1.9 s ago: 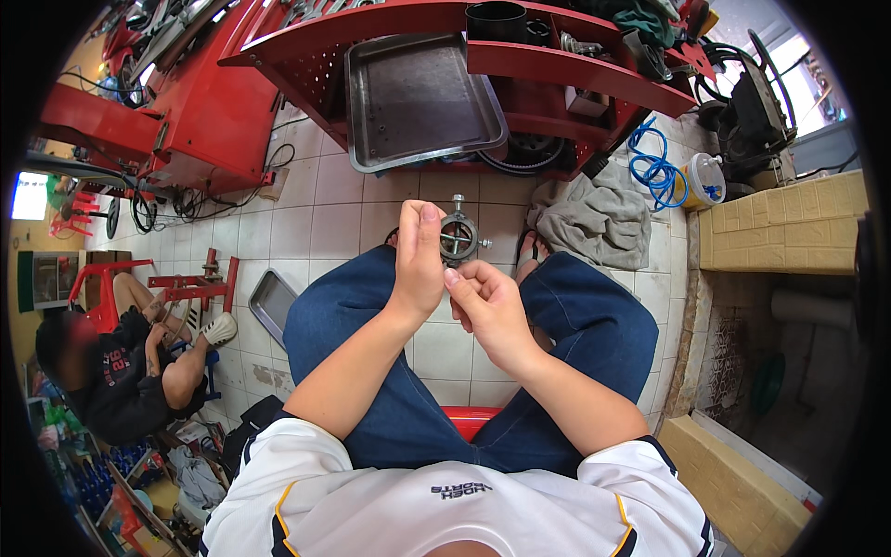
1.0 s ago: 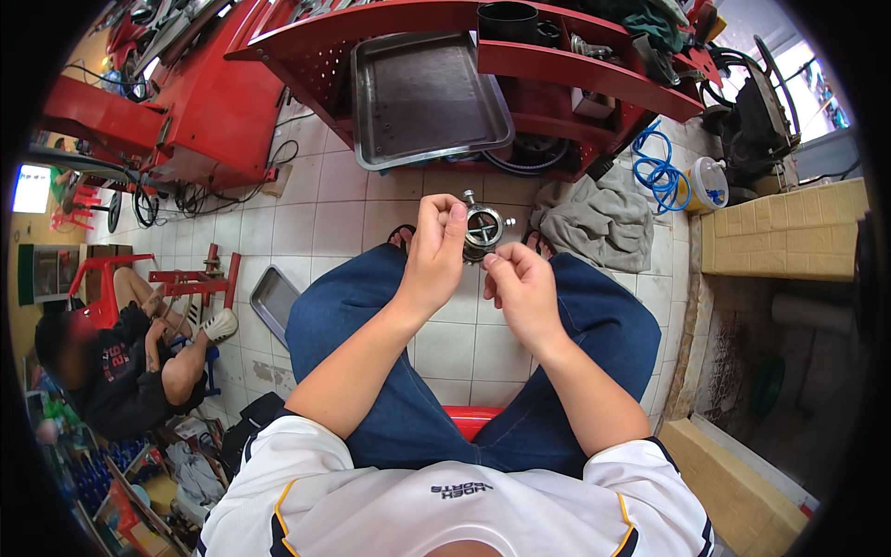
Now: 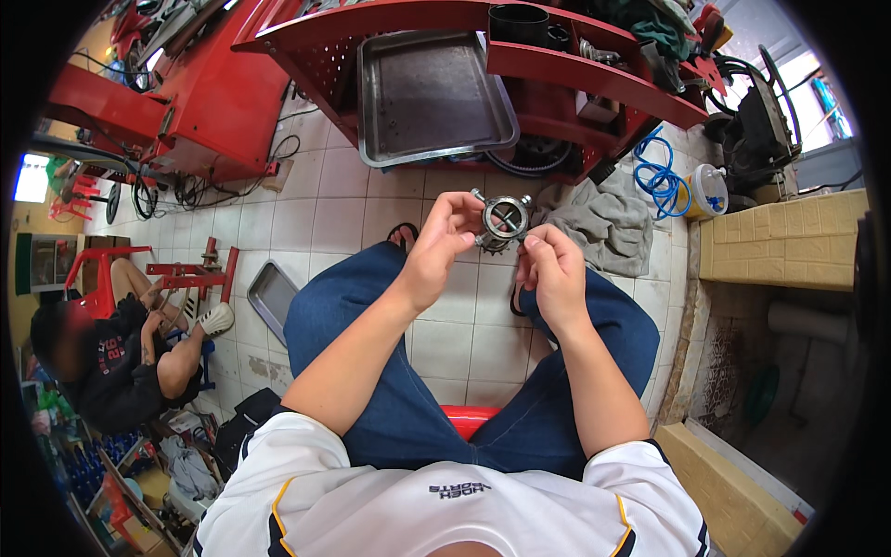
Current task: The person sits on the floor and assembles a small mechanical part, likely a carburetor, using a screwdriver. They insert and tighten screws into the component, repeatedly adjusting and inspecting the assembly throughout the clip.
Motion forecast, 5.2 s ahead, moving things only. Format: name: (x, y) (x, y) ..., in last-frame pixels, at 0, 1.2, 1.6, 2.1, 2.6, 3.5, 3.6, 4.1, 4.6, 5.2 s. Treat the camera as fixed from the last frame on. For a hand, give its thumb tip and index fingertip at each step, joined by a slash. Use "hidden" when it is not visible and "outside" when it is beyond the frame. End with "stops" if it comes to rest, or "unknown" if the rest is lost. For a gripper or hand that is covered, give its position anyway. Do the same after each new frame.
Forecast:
metal ring-shaped assembly with three bolts: (504, 219) (501, 221) (475, 223) (473, 225) (472, 227) (468, 230) (467, 230) (466, 230) (475, 236) (474, 228)
left hand: (479, 237)/(480, 202) (491, 229)/(488, 211) (474, 218)/(455, 206) (476, 214)/(457, 207) (474, 218)/(456, 210) (462, 226)/(452, 210) (462, 226)/(451, 211) (464, 231)/(451, 214) (471, 237)/(461, 216) (469, 227)/(455, 209)
right hand: (531, 235)/(523, 251) (523, 231)/(517, 245) (491, 240)/(493, 250) (488, 239)/(490, 251) (484, 244)/(488, 257) (480, 247)/(485, 260) (479, 248)/(484, 260) (479, 247)/(477, 261) (474, 263)/(483, 275) (479, 251)/(478, 267)

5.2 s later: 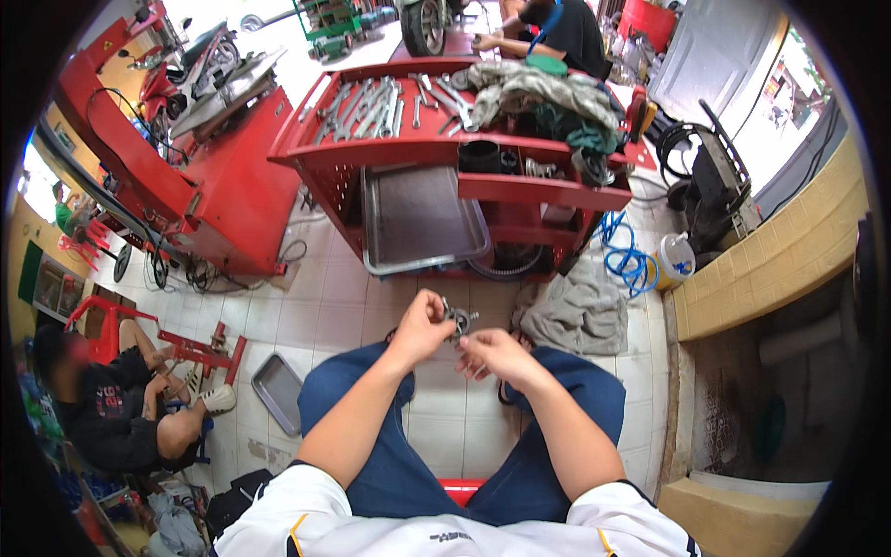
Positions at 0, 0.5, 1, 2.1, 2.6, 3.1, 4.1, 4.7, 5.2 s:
metal ring-shaped assembly with three bolts: (457, 323) (461, 326) (459, 332) (458, 335) (458, 336) (446, 319) (446, 320) (469, 362) (475, 368)
left hand: (453, 323)/(441, 308) (456, 328)/(443, 312) (453, 333)/(442, 317) (455, 337)/(442, 319) (459, 334)/(441, 322) (447, 319)/(427, 307) (445, 318)/(425, 308) (467, 362)/(453, 337) (475, 372)/(461, 345)
right hand: (461, 340)/(462, 355) (482, 318)/(480, 306) (481, 321)/(475, 317) (478, 324)/(472, 319) (477, 324)/(474, 315) (460, 341)/(470, 338) (459, 340)/(463, 347) (475, 329)/(474, 314) (469, 339)/(479, 329)

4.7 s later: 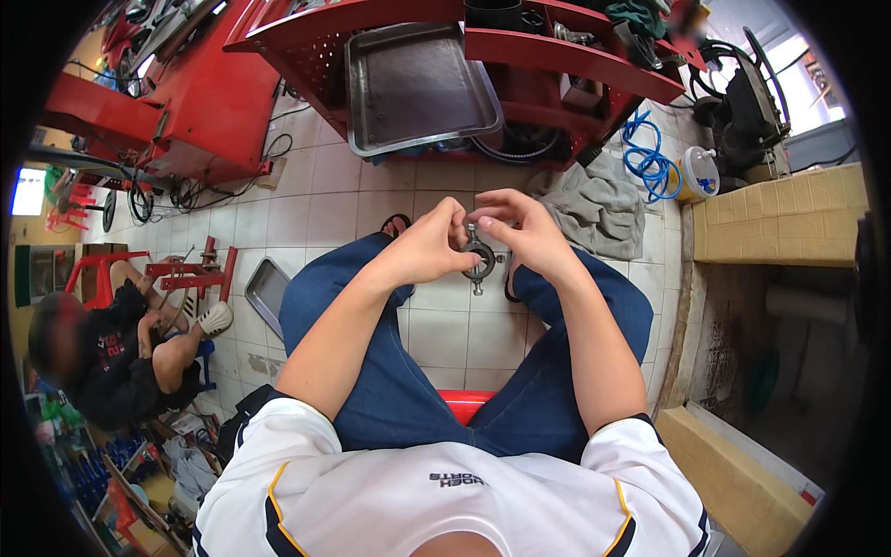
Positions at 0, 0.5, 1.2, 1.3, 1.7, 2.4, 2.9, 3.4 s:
metal ring-shaped assembly with three bolts: (476, 259) (482, 267) (485, 263) (484, 255) (459, 202) (469, 224) (494, 218) (479, 187)
left hand: (474, 259)/(456, 228) (483, 271)/(466, 238) (486, 266)/(470, 234) (482, 258)/(465, 228) (446, 173)/(431, 184) (468, 203)/(446, 205) (451, 232)/(452, 187) (499, 210)/(494, 194)
right hand: (484, 220)/(482, 200) (476, 231)/(488, 219) (476, 227)/(491, 211) (482, 218)/(491, 204) (497, 196)/(490, 192) (482, 222)/(484, 237) (516, 213)/(520, 229) (542, 174)/(522, 196)

